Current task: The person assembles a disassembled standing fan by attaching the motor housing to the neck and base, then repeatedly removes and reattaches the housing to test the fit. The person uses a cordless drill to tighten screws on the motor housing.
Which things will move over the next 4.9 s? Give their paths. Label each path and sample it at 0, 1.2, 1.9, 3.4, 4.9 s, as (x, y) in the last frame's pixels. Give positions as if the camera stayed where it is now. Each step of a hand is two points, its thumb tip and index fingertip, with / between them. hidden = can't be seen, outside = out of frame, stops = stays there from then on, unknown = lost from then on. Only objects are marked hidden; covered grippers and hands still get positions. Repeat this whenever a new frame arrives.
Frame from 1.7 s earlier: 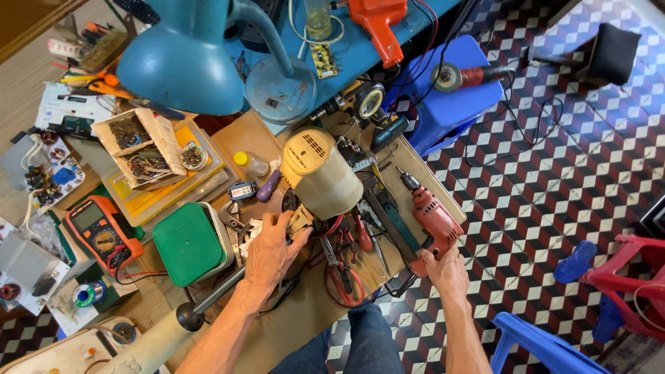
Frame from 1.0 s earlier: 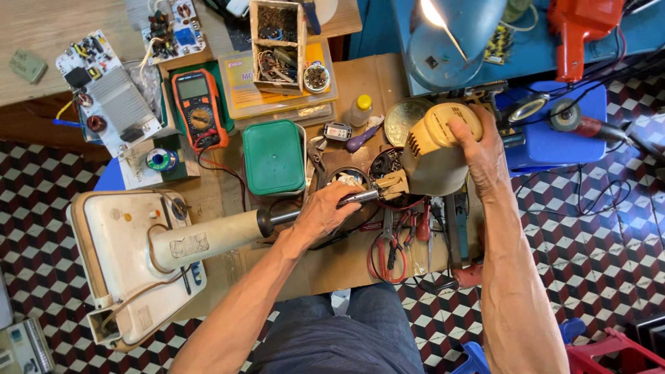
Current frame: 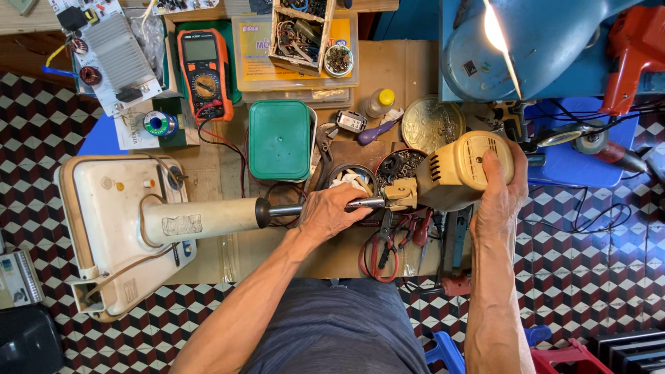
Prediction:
yellowed fan motor housing: (464, 170) (469, 158) (465, 162) (457, 174) (463, 175)
left hand: (368, 211)/(364, 198) (370, 204)/(364, 196) (368, 203)/(364, 192) (404, 216)/(388, 195) (372, 212)/(369, 192)
right hand: (492, 154)/(503, 137) (403, 200)/(403, 186) (393, 205)/(399, 188) (417, 210)/(423, 204) (449, 181)/(496, 149)

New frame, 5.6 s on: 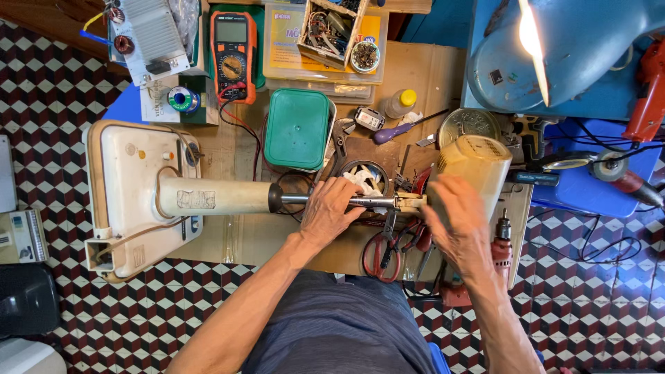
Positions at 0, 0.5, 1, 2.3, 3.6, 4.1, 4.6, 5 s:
cream fan stand with base and metal pole: (199, 197) (194, 195) (194, 196) (193, 198) (202, 196) (194, 199) (206, 202) (176, 206)
yellowed fan motor housing: (473, 177) (465, 179) (465, 178) (464, 177) (458, 180) (462, 181) (474, 184) (447, 178)
left hand: (361, 211)/(358, 193) (370, 208)/(366, 194) (372, 211)/(368, 195) (373, 212)/(368, 196) (379, 207)/(375, 195) (377, 211)/(371, 199) (383, 213)/(379, 200) (394, 218)/(396, 193)
right hand: (427, 211)/(441, 182) (403, 215)/(396, 185) (398, 218)/(392, 190) (398, 216)/(393, 185) (444, 150)/(492, 139) (459, 152)/(508, 147) (469, 163)/(523, 154) (444, 164)/(480, 150)

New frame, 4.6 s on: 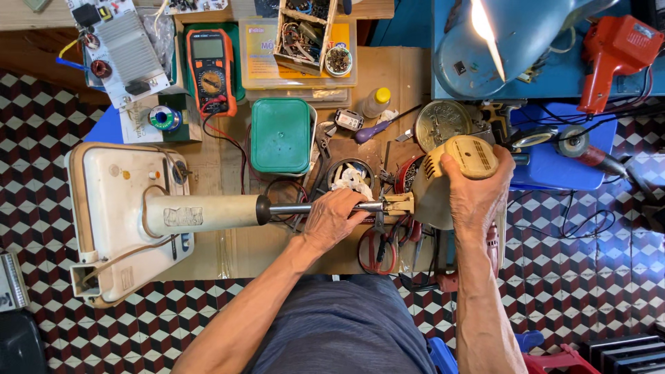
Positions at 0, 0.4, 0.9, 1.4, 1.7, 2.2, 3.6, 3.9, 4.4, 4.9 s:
cream fan stand with base and metal pole: (187, 215) (158, 221) (174, 208) (184, 200) (179, 209) (181, 204) (179, 194) stops
yellowed fan motor housing: (452, 179) (426, 174) (435, 179) (453, 176) (447, 171) (444, 169) (439, 165) (438, 167) (436, 161) (434, 158)
left hand: (366, 214)/(362, 200) (378, 218)/(379, 192) (380, 219)/(383, 193) (356, 216)/(355, 187) (368, 217)/(369, 189) (378, 216)/(380, 187) (292, 117)/(296, 107) (304, 136)/(306, 128) (333, 120)/(343, 100) (363, 134)/(366, 131)
right hand: (446, 158)/(495, 146) (422, 161)/(455, 145) (424, 160)/(451, 145) (444, 158)/(495, 147) (436, 155)/(486, 143) (432, 155)/(481, 143) (431, 150)/(486, 139) (429, 150)/(484, 140) (425, 150)/(479, 141) (422, 149)/(475, 140)

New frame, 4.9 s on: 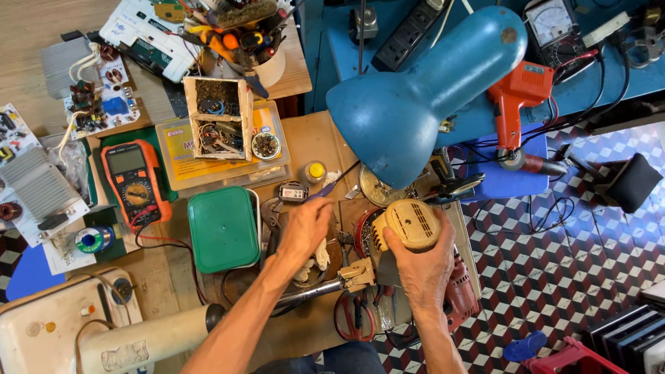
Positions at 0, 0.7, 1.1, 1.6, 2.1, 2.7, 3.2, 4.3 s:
yellowed fan motor housing: (403, 237) (388, 235) (401, 256) (414, 259) (421, 262) (415, 258) (409, 261) (421, 259)
round red tin of screws: (369, 233) (371, 266) (372, 285) (381, 265) (388, 236) (390, 277) (381, 278) (384, 275)
left hand: (327, 212)/(330, 206) (364, 200)/(382, 209) (396, 237)/(381, 211) (421, 265)/(396, 202) (427, 270)/(397, 203) (421, 262)/(394, 200) (413, 267)/(390, 204) (424, 280)/(400, 211)
right hand: (389, 232)/(438, 209) (446, 290)/(433, 281) (394, 289)/(388, 273) (396, 287)/(388, 269) (400, 259)/(409, 243) (417, 288)/(416, 260) (405, 287)/(410, 264) (410, 287)/(408, 267)

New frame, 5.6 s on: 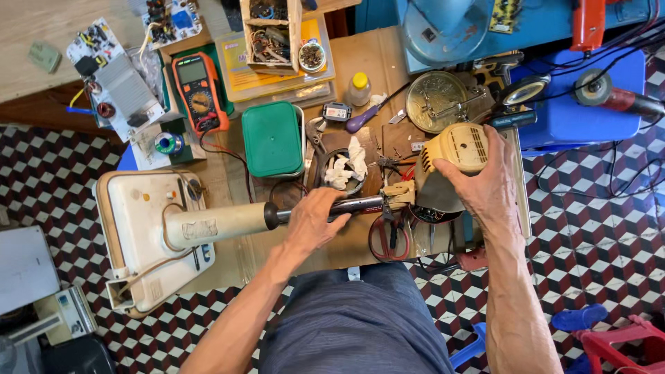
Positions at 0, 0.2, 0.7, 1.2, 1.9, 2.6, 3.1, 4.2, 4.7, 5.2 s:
cream fan stand with base and metal pole: (203, 226) (190, 231) (177, 237) (178, 239) (186, 225) (171, 227) (166, 220) (203, 213) stops
yellowed fan motor housing: (450, 164) (449, 165) (449, 166) (449, 153) (450, 140) (432, 116) stops
round red tin of screws: (436, 208) (436, 208) (436, 208) (436, 208) (446, 195) (435, 176) (428, 185) stops
red-handled pliers: hidden hidden (417, 217) (417, 217) (417, 217) (417, 217) (417, 217) (417, 217) (448, 242) (481, 196)
left hand: (346, 214)/(342, 195) (356, 213)/(353, 196) (370, 209)/(366, 195) (367, 200)/(364, 185) (369, 197)/(366, 181) (359, 181)/(355, 165) (356, 178)/(353, 162) stops
right hand: (438, 162)/(492, 124) (434, 165)/(492, 126) (440, 158)/(498, 125) (438, 148)/(498, 112) (466, 204)/(469, 194) (464, 178)/(469, 165) (500, 136)/(497, 153) (446, 218)/(449, 216) (460, 258)/(463, 256) (431, 216)/(447, 215)

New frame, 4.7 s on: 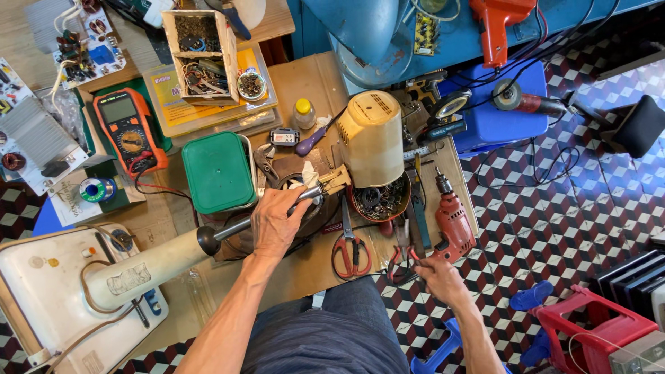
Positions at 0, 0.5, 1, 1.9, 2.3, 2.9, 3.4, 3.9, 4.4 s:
cream fan stand with base and metal pole: (133, 275) (135, 279) (135, 278) (143, 281) (142, 279) (145, 284) (145, 280) (148, 283) (138, 285)
yellowed fan motor housing: (371, 138) (369, 139) (373, 138) (379, 147) (380, 149) (378, 136) (386, 146) (384, 145) (369, 151)
red-handled pliers: (403, 255) (425, 207) (425, 207) hidden hidden hidden hidden hidden hidden
red-handled screwdriver: (387, 226) (390, 230) (401, 224) (390, 232) stops
left hand: (307, 202)/(304, 189) (307, 204)/(302, 191) (308, 206)/(304, 192) (316, 212)/(308, 198) (318, 213)/(310, 201) (317, 212)/(310, 202) (318, 212)/(311, 201) (317, 212)/(308, 200) (329, 214)/(314, 184)
right hand: (416, 268)/(418, 265) (384, 232)/(398, 228) (394, 230)/(409, 230) (359, 147)/(402, 105) (364, 153)/(409, 112) (350, 194)/(345, 164) (346, 189)/(336, 184) (341, 189)/(337, 186) (341, 207)/(323, 178)

